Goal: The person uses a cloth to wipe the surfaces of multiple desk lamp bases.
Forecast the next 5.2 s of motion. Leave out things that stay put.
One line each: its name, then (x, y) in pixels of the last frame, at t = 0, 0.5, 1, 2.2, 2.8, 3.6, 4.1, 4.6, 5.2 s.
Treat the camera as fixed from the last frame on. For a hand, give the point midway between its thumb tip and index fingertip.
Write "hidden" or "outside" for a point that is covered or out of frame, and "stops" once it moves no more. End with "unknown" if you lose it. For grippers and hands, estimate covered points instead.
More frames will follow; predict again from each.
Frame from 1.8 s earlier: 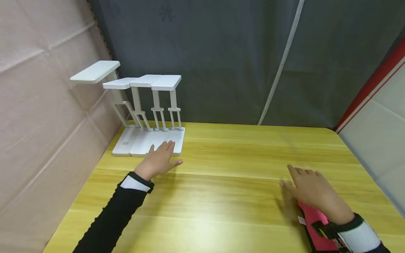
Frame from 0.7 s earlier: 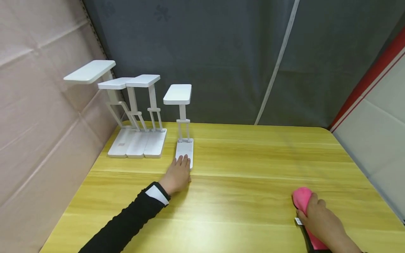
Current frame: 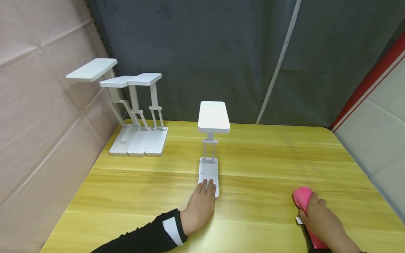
white folding desk lamp: (211, 141) (223, 151) stops
pink cloth: (308, 209) (308, 208) (266, 188) (233, 211) (218, 180) (231, 213) (228, 184) (235, 217) (218, 184)
left hand: (215, 198) (228, 210) (209, 189) (214, 188) stops
right hand: (313, 206) (312, 207) (266, 186) (232, 213) (220, 181) (229, 210) (232, 185) (237, 214) (221, 183)

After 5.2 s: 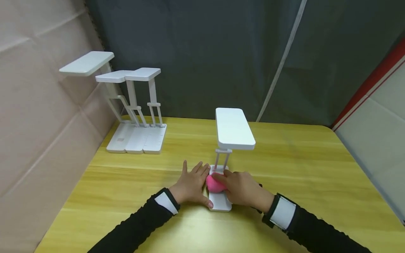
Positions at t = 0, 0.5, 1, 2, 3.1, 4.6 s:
pink cloth: (217, 184) (226, 212) (239, 167) (244, 172) (248, 200) (236, 168)
right hand: (221, 183) (229, 211) (243, 169) (247, 175) (251, 200) (241, 169)

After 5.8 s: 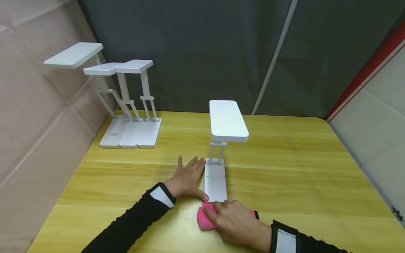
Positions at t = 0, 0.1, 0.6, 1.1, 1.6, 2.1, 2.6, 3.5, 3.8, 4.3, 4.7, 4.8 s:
white folding desk lamp: (218, 143) (218, 143) (218, 143) (218, 143) (218, 143) (218, 143) (218, 143) (218, 143) (223, 141) (230, 137) (252, 126) (260, 123)
pink cloth: (211, 217) (215, 215) (232, 216) (214, 214) (237, 214) (210, 214) (236, 211) (216, 213) (232, 212) (238, 215) (240, 218) (241, 219)
right hand: (214, 217) (218, 216) (236, 216) (219, 215) (241, 215) (213, 214) (242, 214) (221, 213) (239, 214) (245, 218) (245, 222) (244, 223)

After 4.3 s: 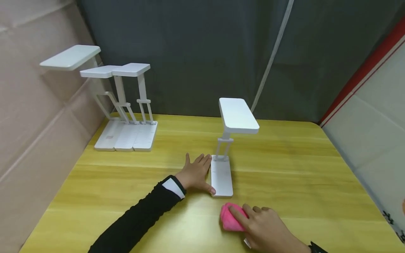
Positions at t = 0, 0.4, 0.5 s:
white folding desk lamp: (225, 140) (248, 129) (256, 126)
left hand: (215, 176) (237, 163) (245, 159)

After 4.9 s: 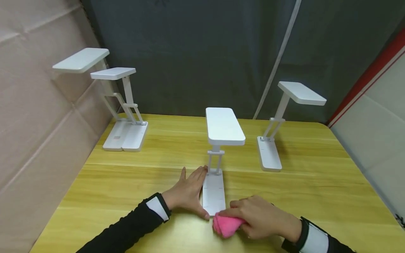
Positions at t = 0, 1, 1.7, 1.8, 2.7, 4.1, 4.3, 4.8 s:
pink cloth: (228, 224) (212, 211) (221, 183) (220, 187) (214, 186) (229, 173) (230, 182) (238, 217)
right hand: (231, 218) (217, 211) (224, 182) (225, 186) (218, 187) (234, 174) (235, 182) (240, 215)

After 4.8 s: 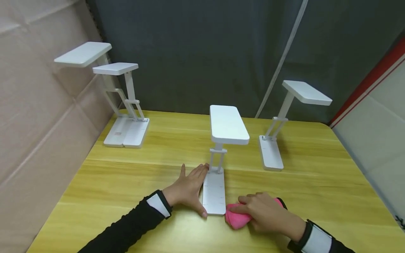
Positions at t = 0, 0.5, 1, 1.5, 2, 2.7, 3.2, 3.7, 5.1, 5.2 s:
pink cloth: (239, 216) (231, 172) (235, 200) (238, 188) (233, 184) (239, 191) (232, 182) (237, 216) (207, 238) (203, 234)
right hand: (242, 214) (236, 171) (240, 200) (242, 189) (238, 183) (243, 194) (238, 183) (241, 218) (211, 241) (207, 237)

